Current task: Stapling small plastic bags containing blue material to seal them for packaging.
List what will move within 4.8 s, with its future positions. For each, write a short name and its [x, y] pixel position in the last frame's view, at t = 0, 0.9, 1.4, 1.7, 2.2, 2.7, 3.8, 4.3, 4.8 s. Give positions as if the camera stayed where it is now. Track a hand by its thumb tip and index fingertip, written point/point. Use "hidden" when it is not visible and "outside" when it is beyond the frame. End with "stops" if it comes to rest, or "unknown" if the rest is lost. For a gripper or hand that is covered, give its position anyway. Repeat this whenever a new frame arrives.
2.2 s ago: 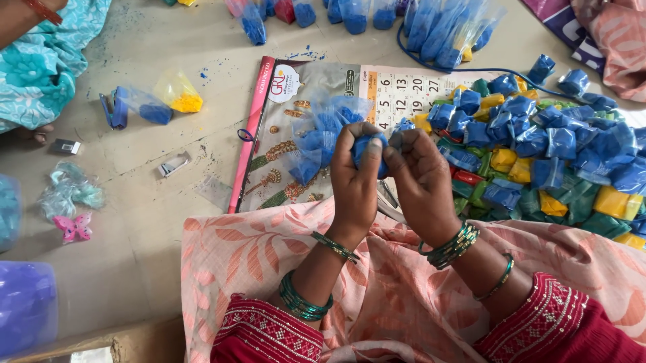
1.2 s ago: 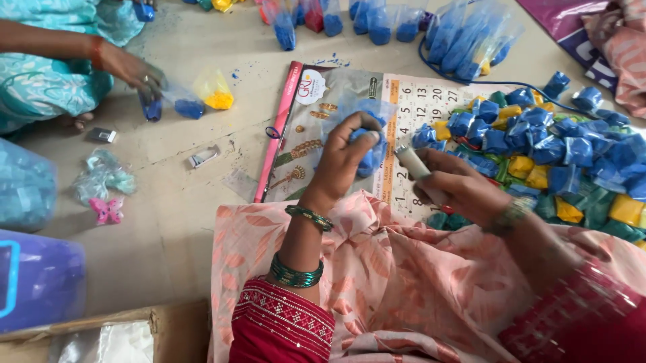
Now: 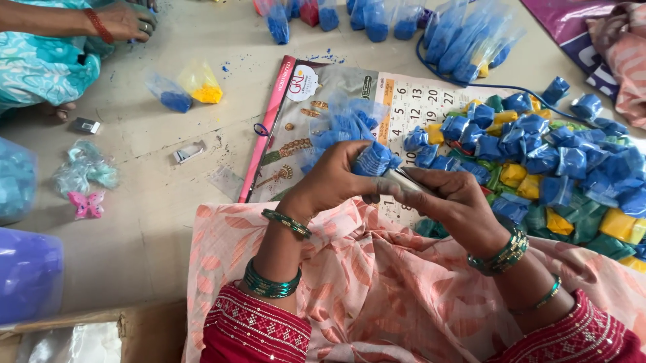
silver and cream stapler: [406, 185] [389, 201] [409, 204] stops
small bag of blue powder: [374, 160] [354, 152] [427, 152] hidden hidden hidden hidden hidden hidden
small bag of blue powder: hidden hidden hidden [383, 158] [383, 158] [424, 151] [421, 130] [427, 136] [429, 149]
left hand: [395, 189]/[393, 168] [341, 136]/[349, 141] [374, 142]/[379, 146] [349, 127]/[350, 126] [331, 126]/[329, 121] [343, 128]/[344, 123] [388, 137]/[403, 140] [397, 140]/[399, 145] [404, 151]/[393, 160]
right hand: [405, 197]/[396, 176] [381, 207]/[398, 195] [450, 155]/[452, 154] outside [395, 170]/[389, 157] [425, 157]/[427, 159] [469, 117]/[468, 112] [472, 118]/[472, 110] [463, 129]/[462, 124]

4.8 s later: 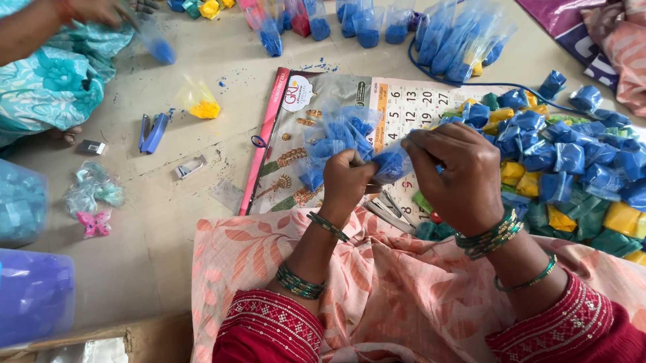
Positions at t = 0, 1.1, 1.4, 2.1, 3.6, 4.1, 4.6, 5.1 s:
small bag of blue powder: [392, 163] [402, 170] [410, 154] [408, 153] [414, 160] [423, 151] [413, 155] [409, 162]
left hand: [376, 163]/[364, 173] [384, 166]/[391, 171] [377, 159]/[386, 163] [397, 179]/[402, 170] [405, 188]/[413, 176] [415, 172]/[405, 155] [411, 163]/[403, 159] [405, 159]/[398, 154]
right hand: [412, 145]/[411, 140] [440, 153]/[437, 148] [453, 135]/[448, 129] [451, 140]/[451, 131] [435, 157]/[440, 145] [437, 149]/[440, 137] [428, 151]/[433, 144] [418, 160]/[420, 156]

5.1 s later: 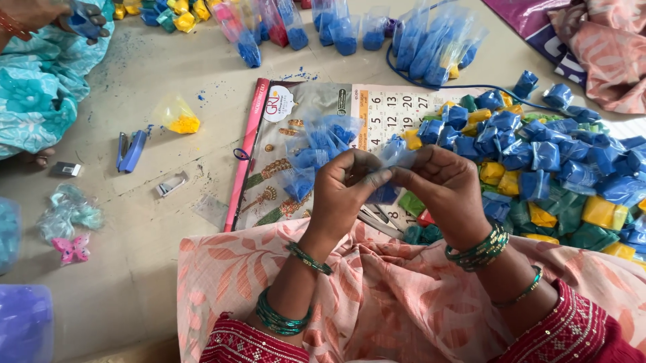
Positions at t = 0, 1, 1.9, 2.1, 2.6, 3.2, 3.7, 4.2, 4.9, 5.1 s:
small bag of blue powder: [389, 176] [377, 195] [384, 171] [383, 181] [371, 196] [385, 194] [394, 179] [386, 183] [390, 175] [392, 178]
left hand: [384, 173]/[378, 168] [375, 161]/[375, 155] [378, 167]/[378, 161] [380, 174]/[382, 168] [370, 180]/[370, 180] [345, 170]/[346, 161] [345, 172]/[347, 166] [343, 172]/[347, 167] [347, 175]/[351, 170] [350, 176]/[355, 171]
right hand: [397, 174]/[399, 170] [393, 176]/[387, 168] [398, 174]/[395, 166] [395, 178]/[394, 170] [377, 194]/[375, 188] [392, 187]/[402, 183] [399, 178]/[407, 175] [402, 178]/[411, 175] [399, 173]/[404, 172] [400, 175]/[401, 176]

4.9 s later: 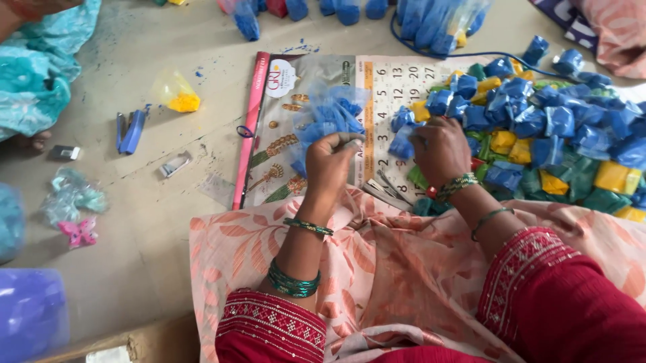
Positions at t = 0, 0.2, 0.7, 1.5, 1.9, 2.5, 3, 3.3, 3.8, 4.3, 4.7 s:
small bag of blue powder: [403, 143] [405, 146] [400, 151] [398, 153] [410, 162] [411, 151] [413, 152] [413, 153] [408, 147] stops
left hand: [361, 142]/[365, 138] [365, 143]/[369, 138] [367, 145]/[371, 140] [398, 166]/[397, 136] [408, 146]/[411, 144] [396, 130]/[399, 124] [391, 129]/[401, 128] [389, 128]/[402, 132] [390, 120]/[399, 110] [397, 133]/[398, 130] [393, 128]/[399, 121]
right hand: [413, 141]/[417, 140] [414, 143]/[414, 144] [412, 147]/[413, 149] [417, 152]/[416, 145] [420, 130]/[413, 124] [421, 130]/[416, 124] [428, 122]/[417, 120] [432, 116]/[420, 115] [414, 133]/[409, 131] [422, 131]/[414, 122] [426, 127]/[416, 121]

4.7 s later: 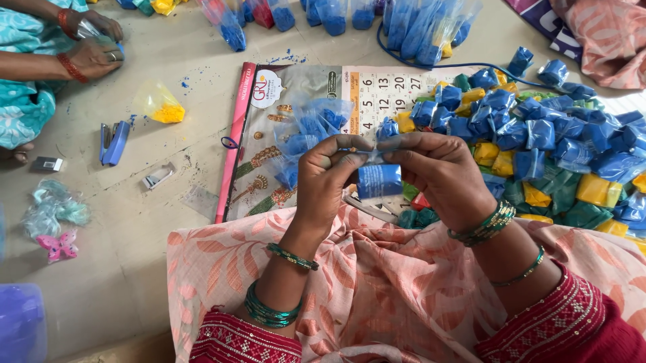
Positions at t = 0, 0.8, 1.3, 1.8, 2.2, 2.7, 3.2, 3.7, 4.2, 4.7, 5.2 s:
small bag of blue powder: [380, 176] [380, 176] [375, 176] [363, 178] [364, 175] [360, 173] [367, 170] [375, 153] [374, 156] [358, 156] [353, 159]
left hand: [361, 156]/[367, 149] [362, 158]/[369, 150] [365, 161]/[367, 161] [349, 160]/[354, 165] [356, 162]/[357, 165] [360, 169]/[357, 160] [367, 167]/[366, 157] [375, 177]/[368, 166] [374, 175]/[369, 166] [372, 160]/[369, 145] [360, 153]/[360, 145]
right hand: [395, 154]/[385, 148] [390, 157]/[383, 152] [387, 164]/[382, 153] [385, 173]/[376, 162] [387, 177]/[373, 165] [377, 171]/[377, 157] [382, 175]/[383, 156] [388, 169]/[393, 154] [390, 172]/[394, 156] [380, 170]/[376, 163] [371, 174]/[368, 166]

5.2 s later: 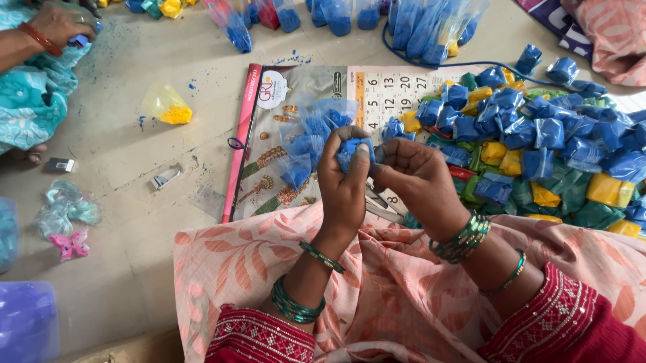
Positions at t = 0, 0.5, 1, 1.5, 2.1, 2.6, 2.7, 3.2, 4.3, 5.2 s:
silver and cream stapler: [382, 206] [365, 204] [375, 185] [375, 190] [394, 186] [385, 187] [378, 191] [364, 207] [394, 204] [394, 204]
small bag of blue powder: [356, 154] [321, 155] [331, 163] [351, 163] [356, 165] [361, 167] [355, 167] [323, 167] [518, 115] hidden
left hand: [364, 148]/[363, 141] [322, 139]/[327, 133] [339, 153]/[344, 148] [363, 167]/[367, 161] [372, 187]/[368, 172] [362, 158]/[360, 168] [349, 154]/[353, 162] [307, 153]/[317, 154] [304, 146]/[304, 141] [313, 142]/[316, 141]
right hand: [374, 169]/[372, 161] [364, 212]/[374, 187] [387, 197]/[372, 173] [380, 205]/[365, 185] [380, 199]/[374, 175] [376, 194]/[377, 174] [368, 200]/[374, 175] [365, 212]/[375, 198] [523, 117]/[526, 102] [414, 168]/[411, 167]

